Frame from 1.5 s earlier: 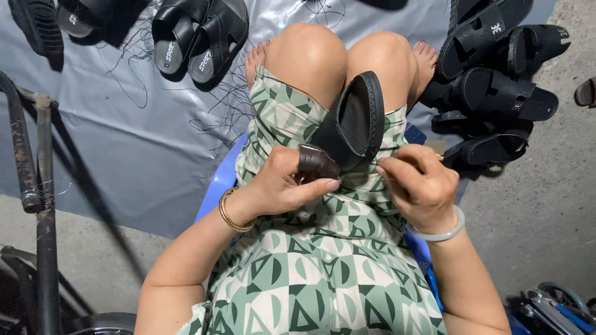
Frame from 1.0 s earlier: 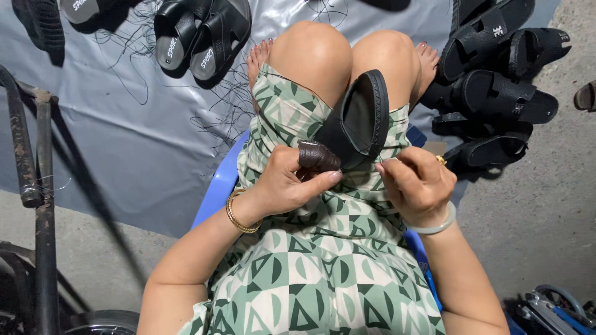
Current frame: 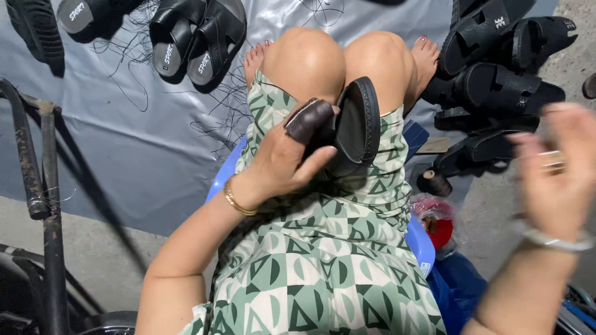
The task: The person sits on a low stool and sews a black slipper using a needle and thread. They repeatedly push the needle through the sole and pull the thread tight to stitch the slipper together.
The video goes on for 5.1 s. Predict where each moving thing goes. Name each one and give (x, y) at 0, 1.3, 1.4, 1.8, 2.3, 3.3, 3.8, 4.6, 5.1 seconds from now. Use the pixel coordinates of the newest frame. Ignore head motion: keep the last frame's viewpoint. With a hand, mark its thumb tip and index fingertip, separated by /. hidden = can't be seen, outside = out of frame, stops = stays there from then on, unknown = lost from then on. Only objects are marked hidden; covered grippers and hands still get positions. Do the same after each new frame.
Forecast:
wooden-handled sewing awl: (551, 162) (438, 154) (433, 157) (417, 168) (410, 164) (402, 158) (400, 162) (447, 208) (416, 175)
black sewing thread: hidden (294, 112) (243, 114) (252, 127) (252, 127) (262, 110) (277, 123) (390, 181) (303, 96)
left hand: (333, 153)/(333, 116) (232, 75)/(238, 76) (193, 84)/(190, 80) (365, 184)/(356, 84) (373, 172)/(367, 80) (318, 149)/(317, 147) (354, 153)/(339, 148) (338, 141)/(365, 111) (335, 165)/(350, 149)
right hand: (521, 143)/(546, 114) (426, 159)/(420, 138) (409, 172)/(399, 143) (409, 174)/(383, 146) (415, 166)/(385, 145) (391, 155)/(367, 134) (384, 160)/(382, 131) (443, 207)/(433, 193) (385, 170)/(377, 166)

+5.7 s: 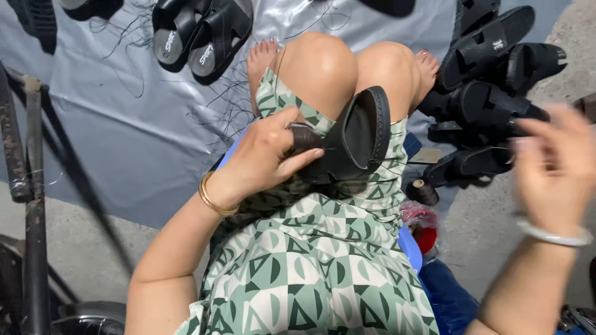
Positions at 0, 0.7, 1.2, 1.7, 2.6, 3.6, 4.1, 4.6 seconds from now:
black slipper: (354, 137) (353, 137) (353, 137) (366, 135) (367, 135) (373, 128) (362, 137) (366, 137)
wooden-handled sewing awl: (433, 186) (449, 187) (435, 181) (423, 177) (407, 174) (439, 181) (434, 227) (427, 195)
black sewing thread: (303, 114) (320, 105) (260, 110) (267, 132) (277, 121) (398, 166) (389, 195) (317, 89)
left hand: (323, 153)/(309, 147) (302, 47)/(304, 63) (196, 72)/(190, 61) (369, 184)/(377, 92) (358, 158)/(356, 137) (371, 171)/(389, 138) (339, 134)/(329, 134) (342, 153)/(345, 147)
right hand: (515, 140)/(517, 123) (440, 170)/(439, 192) (421, 181)/(408, 153) (420, 187)/(393, 156) (398, 176)/(400, 148) (436, 189)/(413, 143) (443, 231)/(423, 215) (399, 181)/(392, 180)

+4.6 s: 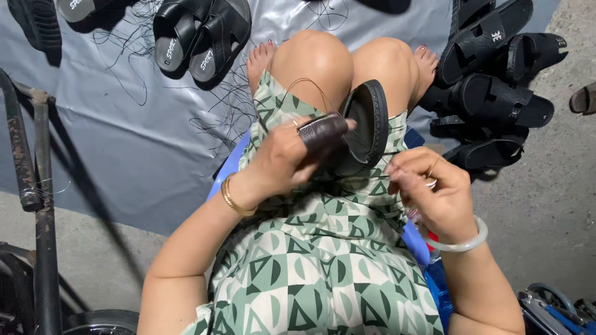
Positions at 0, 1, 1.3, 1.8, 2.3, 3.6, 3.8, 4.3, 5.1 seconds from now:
wooden-handled sewing awl: (426, 185) (457, 172) (449, 170) (435, 167) (431, 161) (406, 156) (407, 157) (503, 188) (431, 171)
black sewing thread: (312, 86) (326, 99) (318, 60) (277, 109) (265, 128) (363, 139) (298, 119) (421, 157) (388, 157)
left hand: (338, 146)/(341, 140) (293, 61)/(302, 74) (286, 26)/(281, 50) (224, 84)/(224, 80) (377, 172)/(373, 77) (352, 138)/(357, 128) (369, 159)/(370, 125) (372, 145)/(372, 128) (353, 141)/(372, 109)
right hand: (397, 172)/(390, 172) (433, 166)/(428, 176) (452, 168)/(452, 189) (426, 164)/(409, 138) (422, 166)/(392, 142) (394, 162)/(396, 132) (397, 161)/(396, 135) (506, 202)/(478, 157) (405, 159)/(404, 168)

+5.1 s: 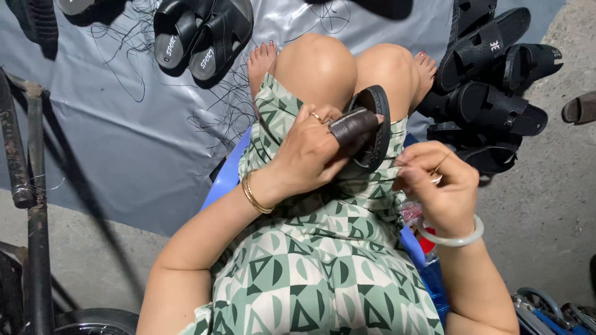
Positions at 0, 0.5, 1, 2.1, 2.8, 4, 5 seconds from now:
black slipper: (365, 132) (366, 114) (362, 133) (361, 147) (367, 212) (378, 169) (379, 161)
wooden-handled sewing awl: (432, 180) (404, 192) hidden hidden (409, 226) (429, 211) (418, 191)
black sewing thread: (389, 164) hidden hidden (280, 118) hidden (277, 162) (277, 162)
left hand: (355, 147)/(376, 116) (374, 186)/(385, 150) (357, 150)/(344, 131) (193, 73)/(244, 80) (353, 241)/(352, 234) (386, 203)/(393, 131) (388, 197)/(390, 124)
right hand: (407, 167)/(405, 175) (398, 190)/(376, 173) (510, 124)/(510, 112) (508, 103)/(491, 97) (389, 215)/(407, 187) (421, 217)/(397, 190) (406, 189)/(389, 167)

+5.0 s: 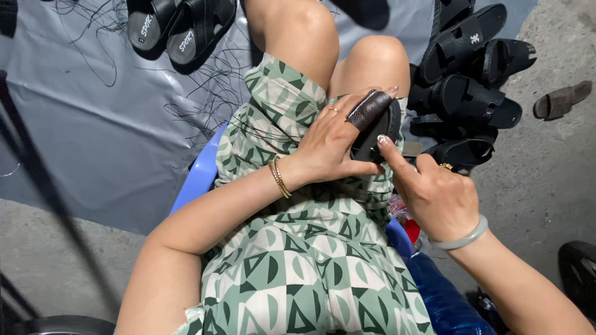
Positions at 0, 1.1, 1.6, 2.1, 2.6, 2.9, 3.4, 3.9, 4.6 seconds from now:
wooden-handled sewing awl: (413, 167) (403, 175) (487, 230) (412, 193) (451, 181) (474, 174) (434, 192) (467, 180) (429, 172)
black sewing thread: (265, 135) (283, 130) (416, 185) (387, 177) (373, 119) (365, 85) (336, 99) (344, 123) (355, 154)
left hand: (381, 175)/(386, 94) (361, 183)/(372, 134) (366, 159)/(394, 141) (354, 150)/(352, 141) (362, 154)/(368, 130) (368, 158)/(336, 149) (318, 60)/(315, 74) (376, 154)/(374, 116) (369, 176)/(372, 90)
right hand: (399, 167)/(383, 143) (397, 187)/(393, 152) (472, 245)/(461, 202) (383, 191)/(400, 175) (507, 172)/(512, 144) (453, 152)/(451, 137) (472, 168)/(455, 183) (451, 160)/(438, 170) (415, 181)/(395, 150)

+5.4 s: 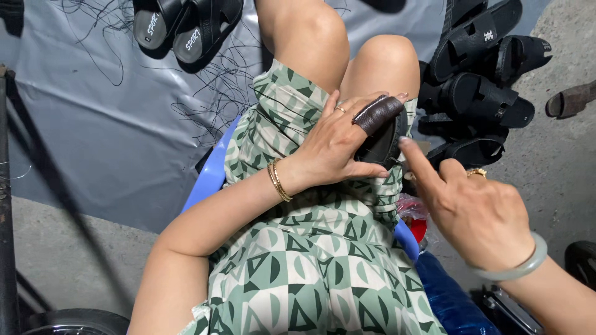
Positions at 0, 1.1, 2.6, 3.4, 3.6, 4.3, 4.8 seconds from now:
black slipper: (380, 141) (382, 139) (368, 137) (368, 137) (368, 137) (368, 137) (381, 137)
wooden-handled sewing awl: (436, 175) (410, 171) (423, 210) (470, 169) (457, 173) (444, 174) (445, 174)
black sewing thread: hidden (360, 123) (370, 128) (424, 160) (406, 155) (344, 139) (370, 150)
left hand: (388, 178)/(398, 100) (375, 159)/(382, 141) (401, 213)/(408, 194) (345, 73)/(341, 86) (357, 68)/(347, 94) (222, 64)/(207, 38) (390, 174)/(394, 95)
right hand: (431, 179)/(407, 147) (405, 177)/(405, 147) (410, 209)/(390, 184) (461, 165)/(444, 179) (443, 162)/(437, 180) (437, 182)/(411, 151) (459, 179)/(412, 153)

